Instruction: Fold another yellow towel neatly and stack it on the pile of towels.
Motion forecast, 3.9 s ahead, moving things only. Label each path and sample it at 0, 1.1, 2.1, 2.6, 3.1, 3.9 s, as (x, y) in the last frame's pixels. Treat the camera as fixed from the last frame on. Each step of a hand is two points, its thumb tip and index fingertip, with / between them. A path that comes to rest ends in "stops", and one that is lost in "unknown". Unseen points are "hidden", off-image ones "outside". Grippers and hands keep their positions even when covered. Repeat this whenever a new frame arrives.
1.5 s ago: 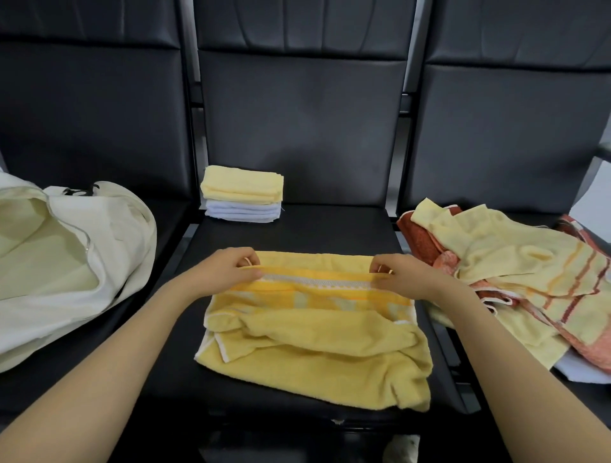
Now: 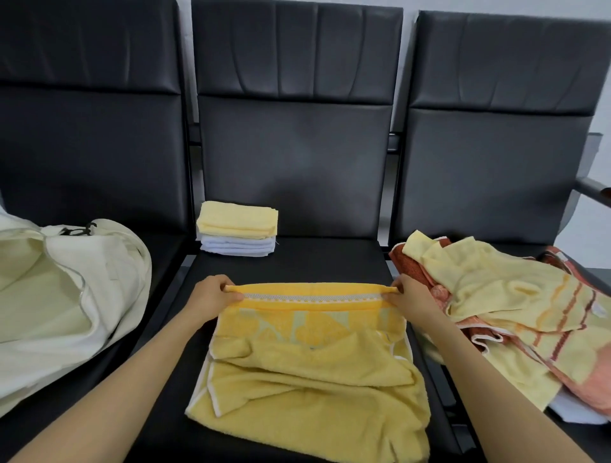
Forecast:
yellow towel with orange patterned band: (313, 368) (321, 294) (306, 357) (303, 338) (302, 340) (284, 323)
left hand: (243, 293)/(236, 291) (186, 129)/(178, 145) (199, 307)/(194, 311) (218, 287)/(223, 295) (240, 322)/(208, 303) (248, 286)/(252, 255)
right hand: (383, 291)/(390, 290) (478, 129)/(474, 150) (403, 301)/(419, 312) (386, 289)/(389, 296) (384, 300)/(390, 296) (274, 362)/(272, 335)

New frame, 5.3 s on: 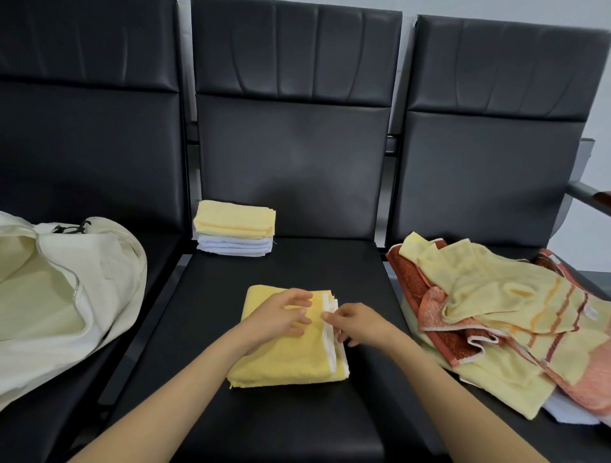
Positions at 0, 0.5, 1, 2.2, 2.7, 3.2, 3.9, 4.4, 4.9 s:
yellow towel with orange patterned band: (289, 342) (294, 335) (292, 337) (303, 288) (302, 292) (303, 280) (304, 284) (297, 272) (238, 189)
left hand: (306, 308)/(315, 294) (281, 352)/(281, 310) (276, 363)/(278, 311) (270, 289)/(277, 255) (277, 303)/(280, 253) (278, 290)/(277, 257) (273, 268)/(264, 255) (275, 272)/(282, 255) (209, 186)/(222, 174)
right hand: (320, 314)/(328, 325) (324, 333)/(330, 312) (299, 354)/(310, 307) (332, 282)/(321, 272) (326, 302)/(325, 254) (326, 291)/(330, 266) (334, 268)/(337, 260) (321, 263)/(328, 243) (263, 186)/(264, 171)

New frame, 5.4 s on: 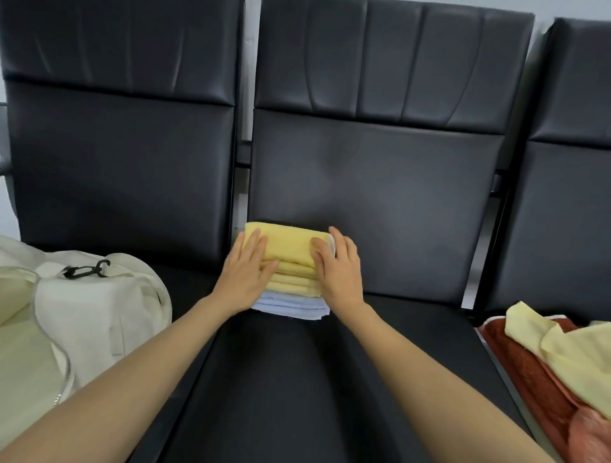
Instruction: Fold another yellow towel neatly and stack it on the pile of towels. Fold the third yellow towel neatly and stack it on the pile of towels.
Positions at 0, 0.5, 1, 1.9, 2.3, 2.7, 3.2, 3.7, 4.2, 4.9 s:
pale yellow towel with red stripes: (571, 351) (571, 351) (571, 351) outside outside outside (482, 363) (421, 416) (417, 404) (439, 459)
left hand: (273, 259)/(263, 233) (282, 262)/(272, 235) (572, 394)/(562, 378) outside outside outside (530, 309)/(496, 283) outside/(387, 418) outside/(407, 438) (432, 423)/(400, 408)
right hand: (316, 251)/(314, 247) (328, 272)/(328, 240) outside outside outside outside (567, 354)/(535, 319) (449, 436)/(443, 406) (428, 437)/(433, 427) outside/(447, 459)

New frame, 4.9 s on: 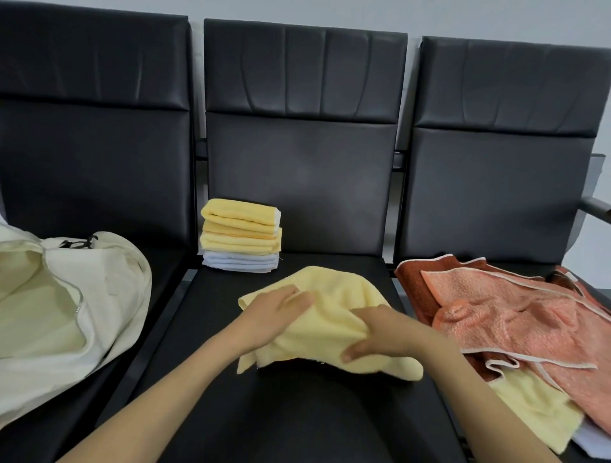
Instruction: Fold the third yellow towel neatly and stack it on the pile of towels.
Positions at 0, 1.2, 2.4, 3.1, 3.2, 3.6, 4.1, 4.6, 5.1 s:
pale yellow towel with red stripes: (327, 323) (328, 342) (319, 357) (322, 354) (322, 361) (320, 361) (319, 266) (304, 354) (308, 377)
left hand: (315, 296)/(306, 300) (303, 376)/(287, 375) (291, 373)/(283, 367) (284, 372)/(282, 348) (277, 357)/(268, 346) (279, 300)/(293, 261) (229, 202)/(242, 195) (249, 377)/(253, 351) (280, 351)/(266, 351)
right hand: (340, 355)/(338, 329) (378, 375)/(366, 353) (348, 371)/(351, 363) (358, 377)/(346, 336) (371, 363)/(361, 344) (388, 283)/(370, 258) (419, 218)/(404, 209) (380, 379)/(358, 342) (336, 334)/(337, 339)

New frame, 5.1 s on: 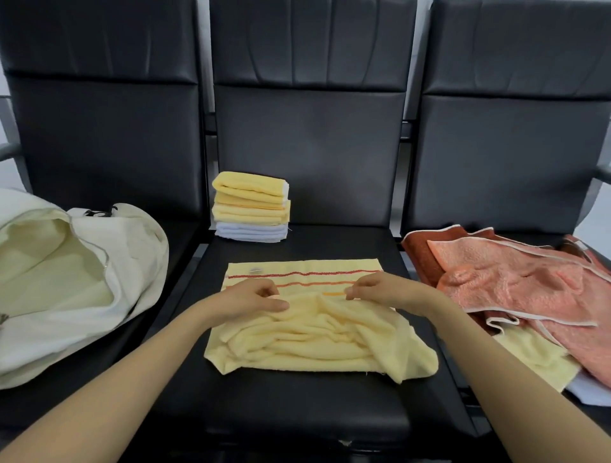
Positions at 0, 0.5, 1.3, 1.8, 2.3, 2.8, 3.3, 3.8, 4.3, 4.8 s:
pale yellow towel with red stripes: (315, 323) (315, 320) (319, 332) (324, 323) (320, 334) (322, 326) (326, 174) (339, 231) (323, 221) (315, 269)
left hand: (289, 306)/(276, 307) (314, 306)/(317, 277) (261, 316)/(246, 315) (249, 258)/(249, 260) (254, 274)/(245, 270) (245, 273)/(244, 273) (217, 104)/(208, 94) (190, 68)/(197, 75) (198, 112)/(211, 124) (204, 209)/(203, 222)
right hand: (341, 292)/(342, 298) (324, 297)/(327, 292) (379, 309)/(383, 314) (388, 252)/(391, 257) (383, 270)/(387, 270) (401, 262)/(394, 259) (475, 114)/(488, 101) (487, 101)/(492, 106) (455, 142)/(449, 146) (422, 216)/(419, 222)

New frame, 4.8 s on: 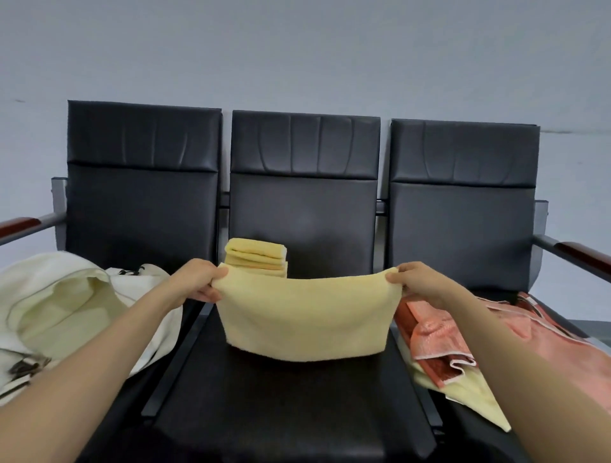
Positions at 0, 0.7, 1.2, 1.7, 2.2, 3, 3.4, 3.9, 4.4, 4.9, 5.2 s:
pale yellow towel with red stripes: (307, 317) (306, 375) (306, 366) (298, 359) (286, 344) (307, 352) (307, 349) (306, 350) (306, 327) (305, 324) (313, 320)
left hand: (225, 270)/(223, 280) (239, 325)/(237, 336) (244, 324)/(239, 330) (248, 336)/(237, 339) (262, 305)/(275, 299) (326, 335)/(330, 322) (294, 332)/(301, 323) (286, 343)/(276, 343) (299, 301)/(305, 300) (286, 297)/(272, 286) (291, 322)/(294, 292)
right hand: (386, 276)/(385, 280) (377, 339)/(374, 340) (376, 330)/(377, 333) (317, 364)/(314, 336) (271, 363)/(266, 344) (338, 359)/(324, 353) (333, 330)/(338, 330) (336, 343)/(330, 337) (328, 309)/(316, 328) (333, 309)/(329, 294) (333, 326)/(331, 298)

